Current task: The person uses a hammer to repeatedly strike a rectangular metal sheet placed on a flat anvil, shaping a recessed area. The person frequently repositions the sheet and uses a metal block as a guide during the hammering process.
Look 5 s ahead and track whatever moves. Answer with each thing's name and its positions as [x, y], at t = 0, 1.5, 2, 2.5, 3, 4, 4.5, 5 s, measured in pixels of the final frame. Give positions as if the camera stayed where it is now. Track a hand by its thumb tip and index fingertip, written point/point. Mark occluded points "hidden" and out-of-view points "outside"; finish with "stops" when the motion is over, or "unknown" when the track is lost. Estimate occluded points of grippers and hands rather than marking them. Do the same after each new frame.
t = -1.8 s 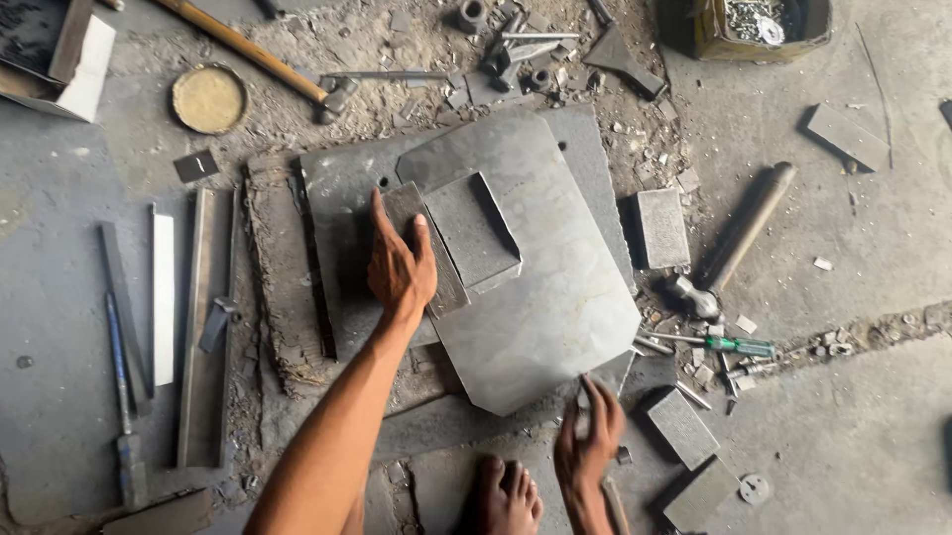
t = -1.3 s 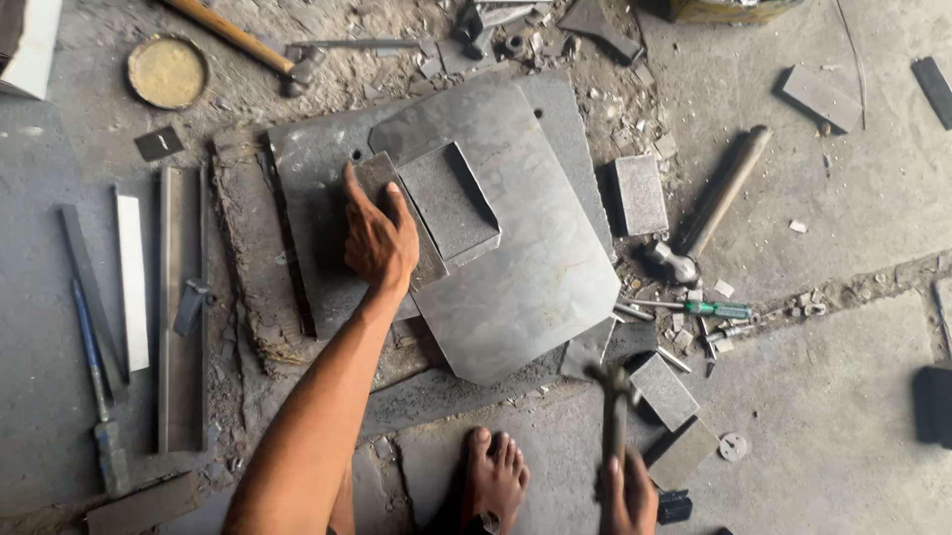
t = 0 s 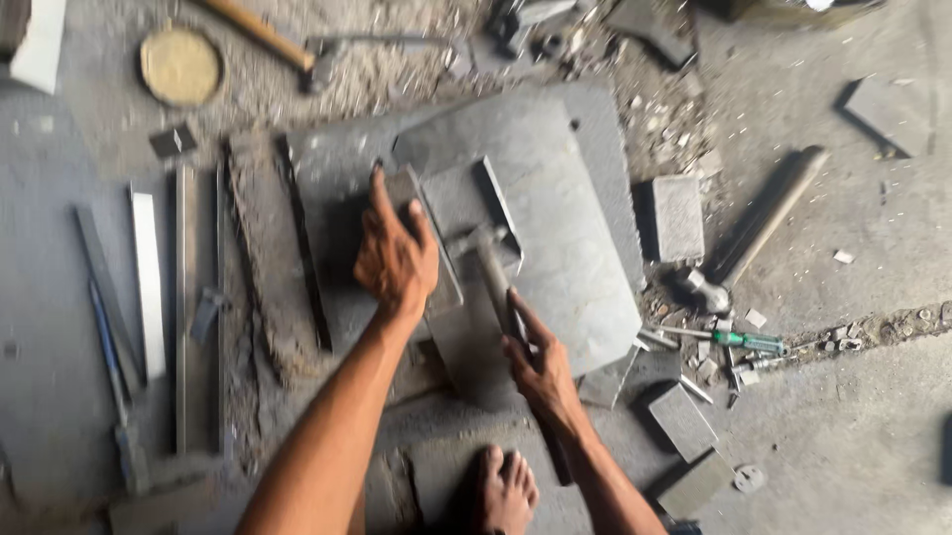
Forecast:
ball-peen hammer with long gray handle: [510, 324] [498, 277] [508, 327] [519, 360] [595, 479] [597, 488] stops
metal sheet with flanged rectangular opening: [521, 245] [521, 245] [521, 245] [521, 245] [521, 245] [504, 192] [483, 238] [456, 212]
rectangular steel guide block: [425, 241] [417, 255] [410, 244] [408, 241] [387, 249] [299, 289] [356, 306] [438, 255]
left hand: [413, 204]/[369, 167] [402, 217]/[358, 184] [399, 209]/[353, 174] [397, 210]/[350, 179] [402, 231]/[337, 179] [299, 274]/[241, 216] [367, 294]/[333, 224] [455, 232]/[414, 173]
right hand: [520, 333]/[523, 299] [486, 304]/[488, 246] [506, 349]/[514, 294] [517, 379]/[521, 325] [600, 461]/[608, 443] [565, 254]/[537, 248] [555, 286]/[532, 268] [535, 244]/[532, 216]

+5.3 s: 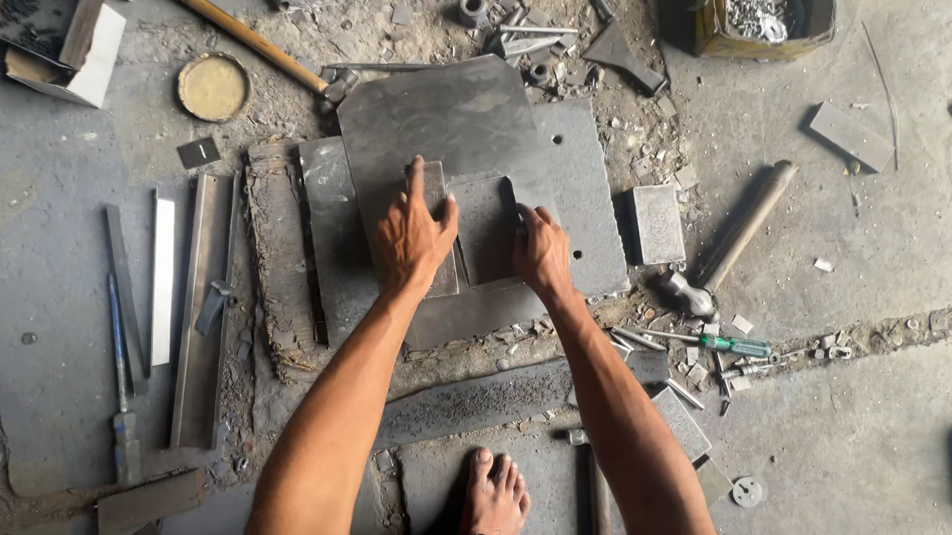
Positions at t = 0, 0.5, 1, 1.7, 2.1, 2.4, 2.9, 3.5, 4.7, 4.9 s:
ball-peen hammer with long gray handle: [598, 493] [598, 493] [605, 484] [531, 347] [554, 338] [560, 321] [541, 305] [508, 296] [535, 358] [552, 376]
left hand: [450, 200]/[414, 159] [447, 190]/[409, 160] [435, 191]/[399, 154] [435, 195]/[404, 158] [435, 192]/[405, 156] [437, 192]/[409, 156] [433, 191]/[403, 155] [427, 201]/[394, 168] [427, 194]/[389, 162] [450, 207]/[391, 160]
right hand: [524, 231]/[520, 205] [522, 226]/[517, 200] [583, 498]/[621, 466] [529, 362]/[551, 320] [538, 356]/[559, 314] [534, 347]/[549, 309] [521, 330]/[531, 296] [508, 311]/[525, 261] [526, 363]/[539, 311] [545, 395]/[567, 347]

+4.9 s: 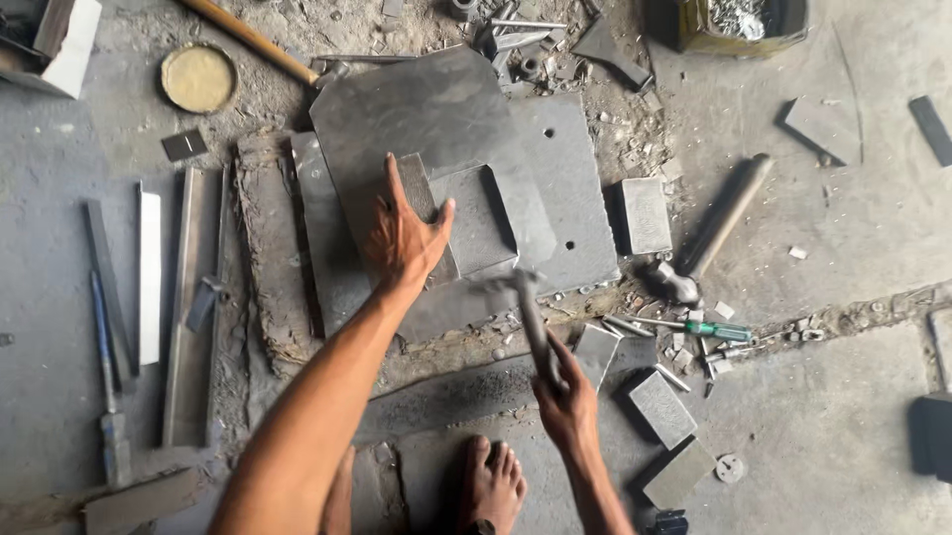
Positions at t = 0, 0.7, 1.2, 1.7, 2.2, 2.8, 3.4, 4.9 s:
ball-peen hammer with long gray handle: [544, 364] [590, 443] [561, 422] [557, 348] [576, 297] [531, 302] [530, 255] [545, 254]
rectangular steel guide block: [425, 220] [334, 381] [321, 367] stops
left hand: [444, 201]/[384, 153] [352, 378]/[293, 329] [389, 317]/[334, 259] [479, 293]/[423, 195] [484, 290]/[422, 196] [485, 298]/[424, 200] [488, 298]/[419, 201] [487, 298]/[416, 204]
right hand: [536, 382]/[556, 336] [572, 466]/[597, 437] [542, 433]/[562, 402] [544, 353]/[568, 310] [557, 313]/[579, 274] [529, 305]/[547, 262] [520, 265]/[538, 219] [526, 268]/[554, 226]

